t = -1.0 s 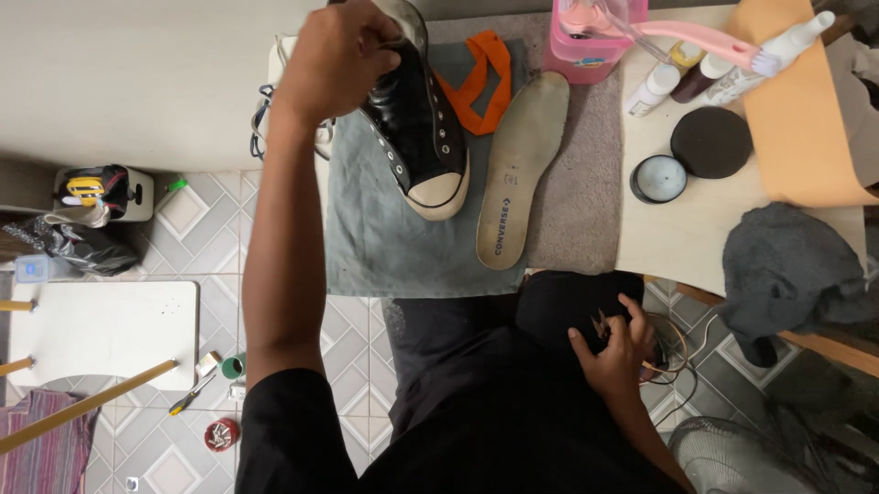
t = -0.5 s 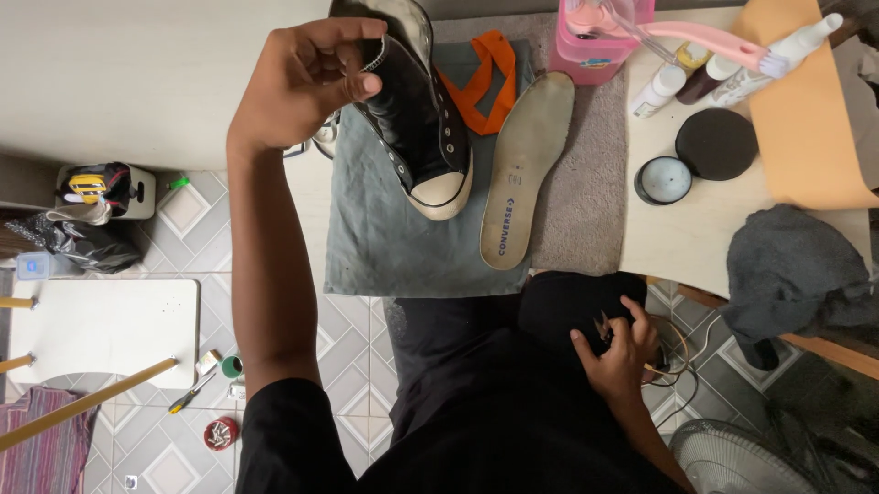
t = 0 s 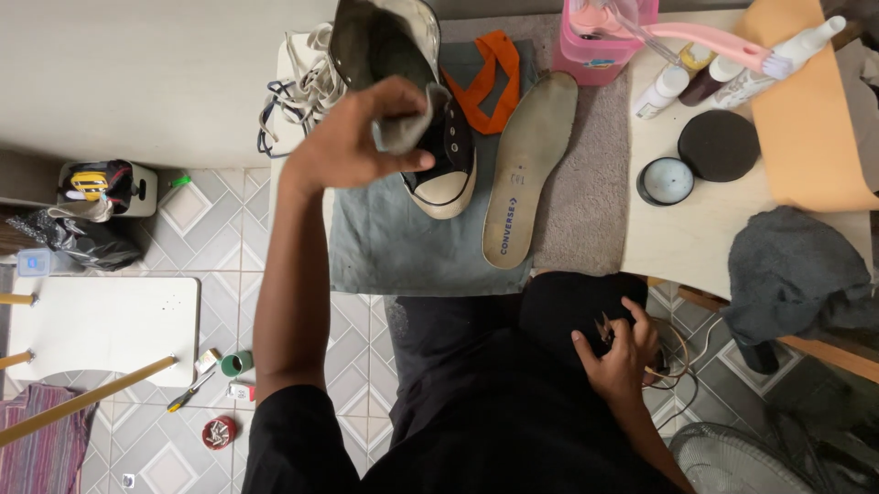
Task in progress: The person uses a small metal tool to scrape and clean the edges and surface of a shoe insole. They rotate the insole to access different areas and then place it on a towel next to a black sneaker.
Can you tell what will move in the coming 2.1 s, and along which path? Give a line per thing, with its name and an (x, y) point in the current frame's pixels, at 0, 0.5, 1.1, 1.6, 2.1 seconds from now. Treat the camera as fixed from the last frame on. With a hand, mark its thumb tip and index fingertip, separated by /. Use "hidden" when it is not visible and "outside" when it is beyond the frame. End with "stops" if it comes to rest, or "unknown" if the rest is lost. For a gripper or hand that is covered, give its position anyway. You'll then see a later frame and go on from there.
black high-top sneaker: (412, 104) (440, 144) (446, 142) (477, 159) (532, 223)
left hand: (429, 164)/(427, 121) (451, 314)/(475, 265) (412, 150)/(390, 138) (409, 175)/(407, 195) (431, 242)/(424, 248)
right hand: (578, 333)/(607, 335) (579, 335)/(607, 336) (581, 334)/(609, 337) (612, 342)/(631, 362) (664, 354)/(668, 358)

